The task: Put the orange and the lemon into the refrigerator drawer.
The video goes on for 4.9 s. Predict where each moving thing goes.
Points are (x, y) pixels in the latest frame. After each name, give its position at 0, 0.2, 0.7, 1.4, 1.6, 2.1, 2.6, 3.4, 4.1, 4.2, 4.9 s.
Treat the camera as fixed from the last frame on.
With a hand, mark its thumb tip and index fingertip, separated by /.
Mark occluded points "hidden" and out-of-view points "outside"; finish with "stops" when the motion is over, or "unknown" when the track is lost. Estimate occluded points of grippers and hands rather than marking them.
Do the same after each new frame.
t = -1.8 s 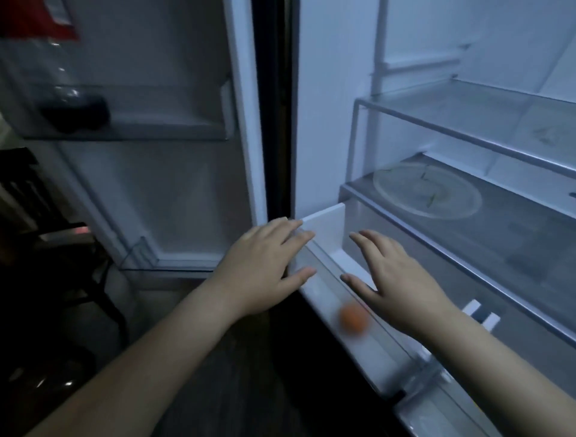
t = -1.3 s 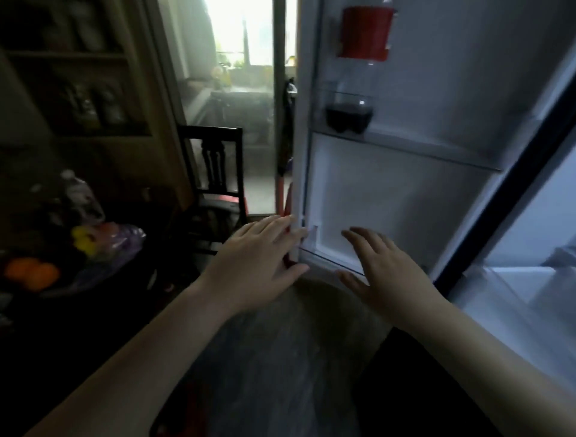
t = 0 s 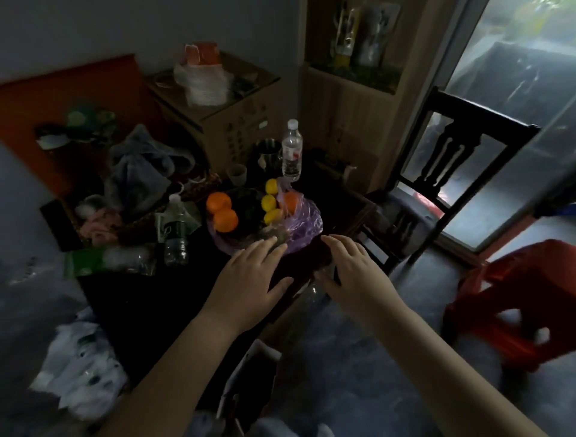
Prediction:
orange: (225, 220) (225, 220) (225, 220) (230, 219) (231, 220) (233, 225) (247, 201) (442, 275) hidden hidden hidden
yellow lemon: (274, 216) (274, 216) (274, 216) (268, 213) (268, 215) (269, 215) (277, 190) (530, 335) hidden hidden hidden
left hand: (292, 276)/(284, 240) (280, 262)/(269, 233) (243, 220)/(238, 203) (233, 220)/(232, 207) (230, 222)/(230, 206) (232, 227)/(232, 205) (250, 205)/(248, 177) (426, 313)/(460, 247) unknown
right hand: (313, 270)/(322, 231) (308, 262)/(312, 225) (273, 216)/(272, 194) (266, 216)/(265, 205) (266, 217)/(265, 206) (267, 221)/(265, 211) (275, 200)/(274, 182) (498, 348)/(547, 306) unknown

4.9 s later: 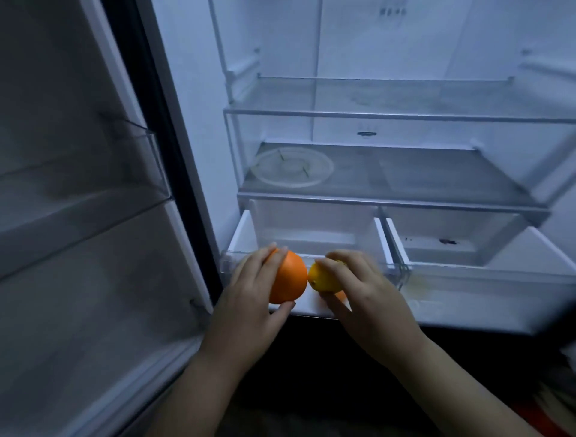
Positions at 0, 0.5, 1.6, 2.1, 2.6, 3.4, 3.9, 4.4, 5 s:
orange: (285, 276) (364, 234) hidden hidden (346, 272) (346, 272) (346, 272) hidden hidden
yellow lemon: (325, 277) (417, 231) (404, 250) (399, 268) (402, 268) hidden hidden hidden hidden
left hand: (293, 304)/(287, 247) (381, 249)/(376, 204) unknown
right hand: (323, 295)/(321, 262) (413, 243)/(409, 222) (404, 260)/(392, 246) (398, 277)/(384, 260) (401, 256)/(389, 247) (437, 198)/(403, 175) (281, 387)/(206, 269) unknown

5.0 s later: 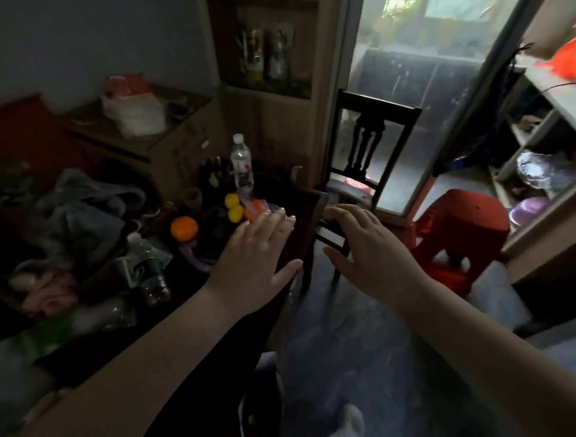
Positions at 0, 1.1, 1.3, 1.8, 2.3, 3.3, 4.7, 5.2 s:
orange: (184, 229) (184, 229) (184, 229) (185, 225) (190, 228) (246, 176) outside outside
yellow lemon: (236, 214) (236, 214) (236, 214) (232, 213) (238, 221) (287, 182) outside outside
left hand: (301, 260)/(290, 220) (239, 227)/(216, 212) (220, 224)/(199, 212) (196, 230)/(182, 219) (198, 227)/(183, 214) (256, 178)/(240, 159) outside outside
right hand: (324, 248)/(326, 207) (269, 223)/(260, 204) (244, 214)/(237, 197) (227, 217)/(222, 204) (237, 224)/(230, 212) (282, 184)/(279, 166) outside outside

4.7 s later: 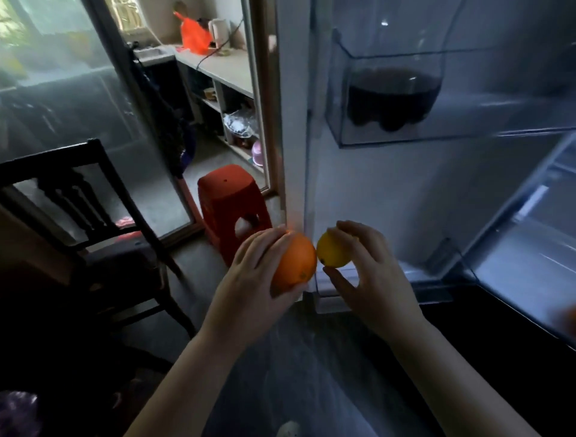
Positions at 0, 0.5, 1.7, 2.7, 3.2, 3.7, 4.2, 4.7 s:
orange: (293, 261) (438, 273) outside outside outside outside outside outside
yellow lemon: (334, 249) (484, 276) outside outside outside outside outside outside
left hand: (309, 290)/(292, 229) (447, 304)/(442, 246) outside unknown
right hand: (323, 278)/(331, 232) (463, 293)/(484, 257) outside outside outside outside outside outside

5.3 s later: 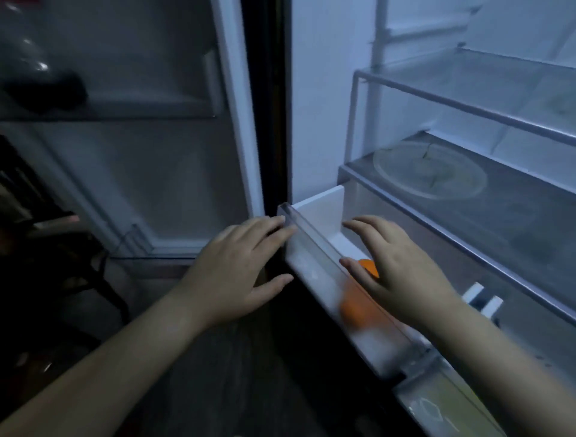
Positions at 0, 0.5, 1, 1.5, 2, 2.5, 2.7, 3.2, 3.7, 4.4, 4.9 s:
left hand: (289, 271)/(288, 228) outside outside outside outside outside outside outside outside outside outside
right hand: (343, 259)/(345, 228) (45, 305)/(43, 259) outside outside outside outside outside outside outside outside outside

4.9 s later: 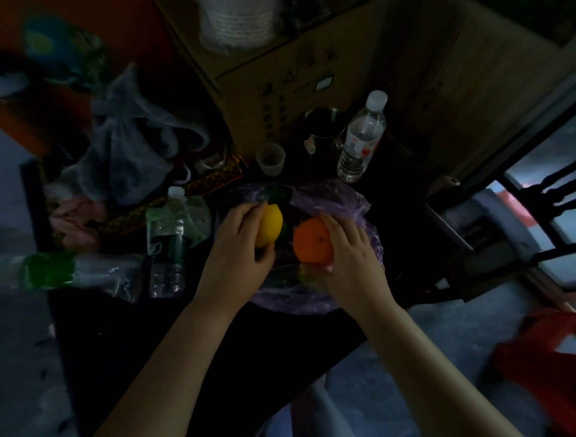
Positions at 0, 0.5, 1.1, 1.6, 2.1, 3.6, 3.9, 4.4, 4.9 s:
orange: (314, 241) (241, 423) hidden hidden hidden hidden hidden hidden hidden
yellow lemon: (268, 225) (186, 363) outside hidden hidden hidden hidden hidden hidden
left hand: (276, 243)/(267, 200) (160, 428)/(151, 367) unknown
right hand: (301, 264)/(323, 210) outside/(259, 388) unknown

